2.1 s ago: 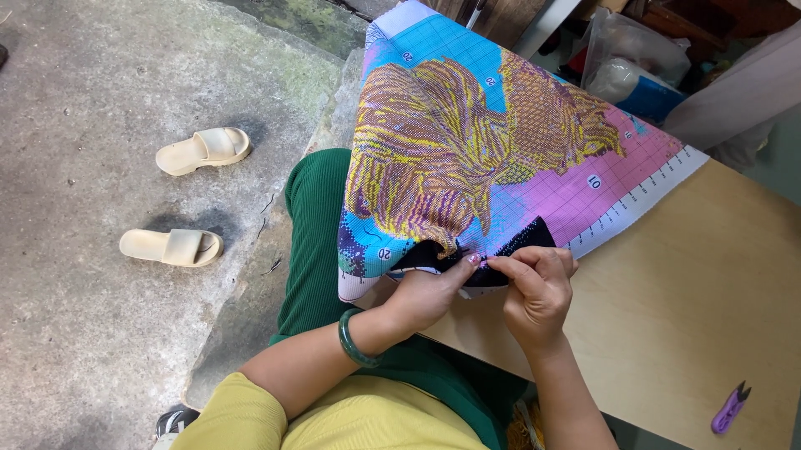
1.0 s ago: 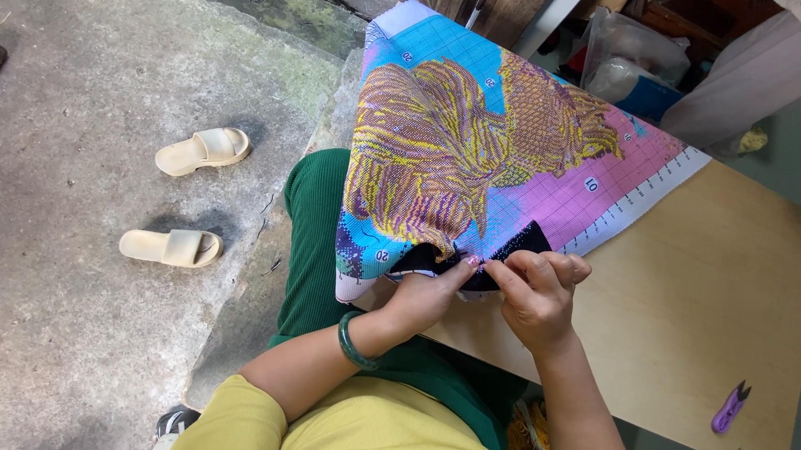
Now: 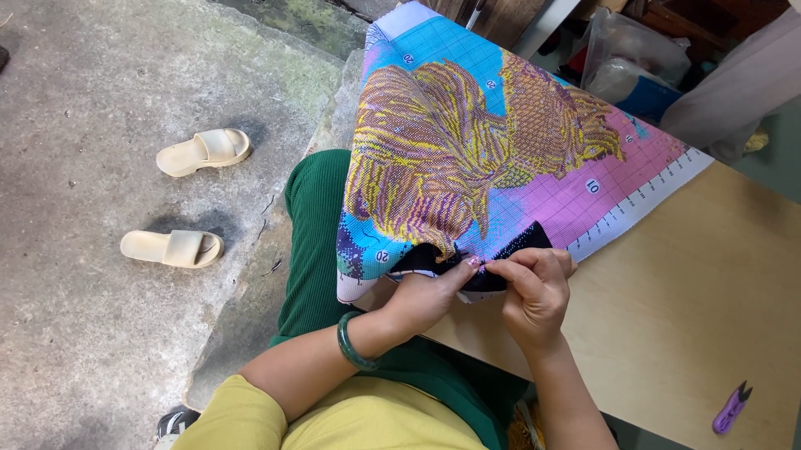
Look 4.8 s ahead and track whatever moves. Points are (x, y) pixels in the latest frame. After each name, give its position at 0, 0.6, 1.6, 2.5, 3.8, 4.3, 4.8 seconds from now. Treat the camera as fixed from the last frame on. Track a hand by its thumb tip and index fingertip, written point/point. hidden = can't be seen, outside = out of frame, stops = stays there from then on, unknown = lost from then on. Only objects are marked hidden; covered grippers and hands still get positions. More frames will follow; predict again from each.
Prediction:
left hand: (486, 245)/(471, 239) (487, 247)/(469, 241) (507, 261)/(477, 262) (500, 261)/(477, 249) (478, 253)/(463, 249) (484, 249)/(463, 244) (491, 250)/(470, 245)

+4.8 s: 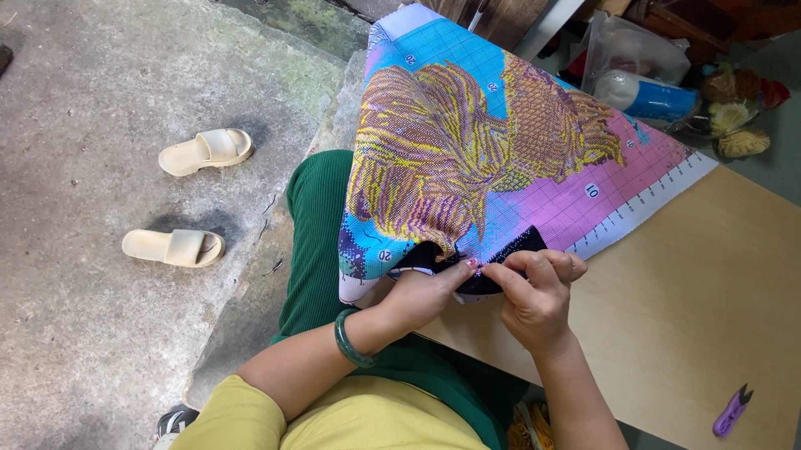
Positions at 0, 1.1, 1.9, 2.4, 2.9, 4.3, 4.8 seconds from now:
left hand: (493, 252)/(471, 245) (482, 257)/(463, 251) (473, 241)/(465, 237) (483, 249)/(468, 239) (489, 247)/(473, 243) (500, 248)/(466, 238) (473, 250)/(478, 230)
right hand: (513, 261)/(482, 265) (513, 262)/(483, 268) (511, 262)/(480, 267) (508, 265)/(478, 270) (510, 266)/(478, 270) (500, 269)/(510, 239) (489, 278)/(474, 271)

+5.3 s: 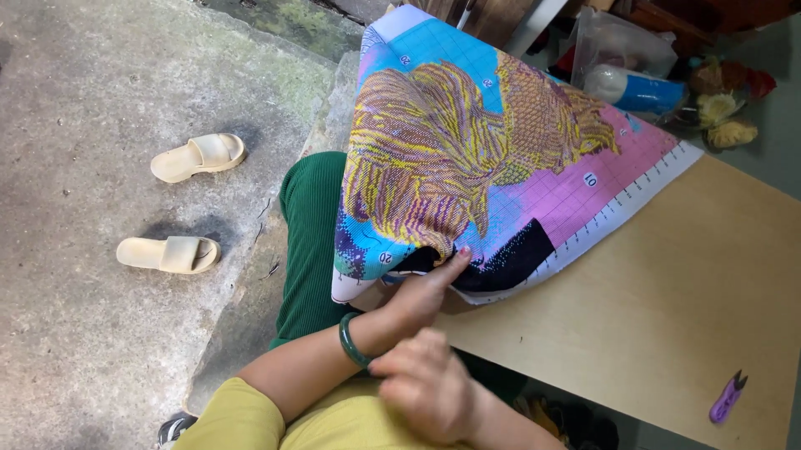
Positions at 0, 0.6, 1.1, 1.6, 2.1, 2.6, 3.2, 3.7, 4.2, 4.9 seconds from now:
goldfish cross-stitch fabric: (479, 157) (478, 157) (477, 161) (479, 163) (481, 153) (481, 153) (481, 153) (497, 152) (491, 154) (582, 231)
purple thread snips: (727, 397) (727, 397) (727, 397) (727, 397) (727, 397) (727, 397) (751, 378) (742, 378) (580, 236) (591, 343)
left hand: (467, 252)/(466, 236) (470, 240)/(445, 247) (498, 238)/(466, 241) (473, 266)/(459, 254) (447, 370)/(461, 351) (468, 347)/(465, 345) (450, 261)/(448, 237) (483, 286)/(467, 255) (461, 289)/(452, 270) (462, 324)/(464, 294)
right hand: (403, 396)/(394, 394) (475, 240)/(498, 215) (475, 243)/(485, 252) (481, 240)/(491, 255) (550, 323)/(544, 327) (465, 343)/(477, 318) (730, 363)/(750, 385) (739, 393)/(756, 376) (575, 228)/(582, 206) (589, 339)/(611, 317)

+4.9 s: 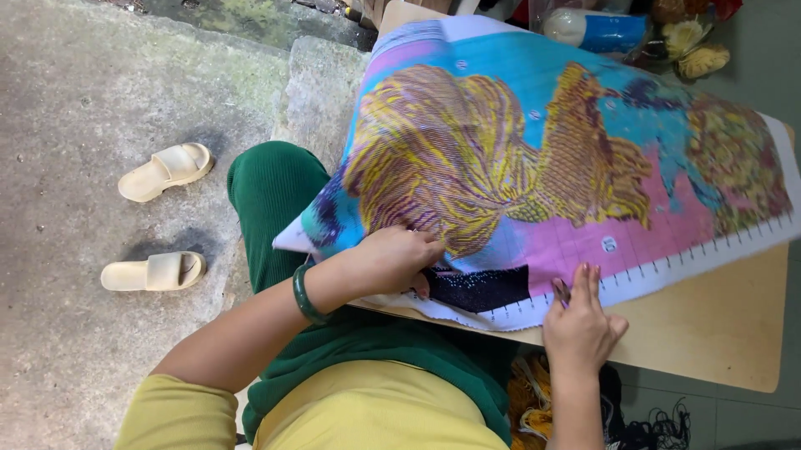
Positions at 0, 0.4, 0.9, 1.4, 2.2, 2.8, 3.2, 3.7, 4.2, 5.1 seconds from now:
goldfish cross-stitch fabric: (532, 185) (542, 194) (532, 191) (534, 193) (532, 191) (532, 191) (532, 191) (532, 191) (532, 191) (553, 208)
purple thread snips: (562, 295) (578, 318) (514, 284) (492, 295) (459, 304) (460, 303) (459, 302) (459, 301) (487, 294) hidden
left hand: (426, 296)/(424, 266) (430, 294)/(429, 265) (428, 298)/(436, 267) (434, 275)/(427, 273) (444, 276)/(445, 270) (443, 278)/(448, 270) (440, 277)/(446, 271) (440, 274)/(447, 268) (422, 244)/(427, 243) (362, 229)/(361, 223)
right hand: (559, 291)/(579, 266) (563, 306)/(583, 293) (502, 272)/(482, 264) (502, 299)/(495, 267) (451, 307)/(457, 294) (453, 304)/(455, 294) (453, 301)/(456, 293) (450, 302)/(455, 293) (475, 295)/(482, 281) (554, 249)/(559, 214)

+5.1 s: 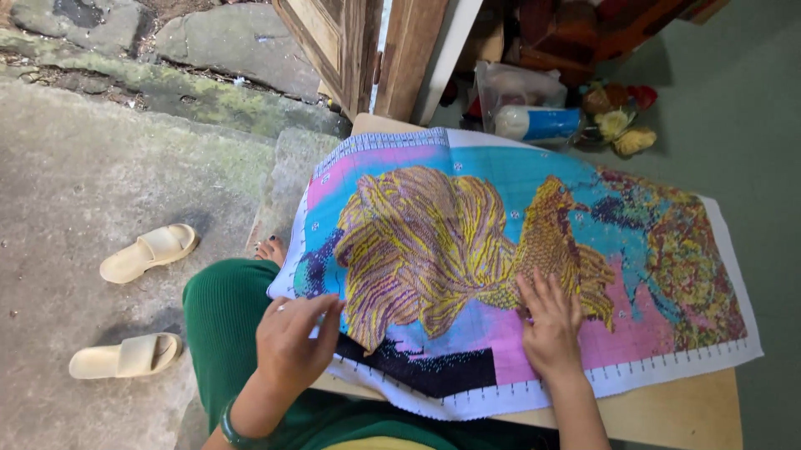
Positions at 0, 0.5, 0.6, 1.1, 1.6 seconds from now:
goldfish cross-stitch fabric: (513, 269) (513, 263) (507, 265) (511, 253) (500, 250)
left hand: (330, 302)/(330, 297) (304, 313)/(294, 325) (299, 316)/(289, 331) (251, 394)/(235, 431) (432, 324)/(444, 313)
right hand: (518, 307)/(520, 273) (520, 300)/(527, 272) (521, 300)/(528, 272) (542, 287)/(560, 258) (487, 303)/(484, 261)

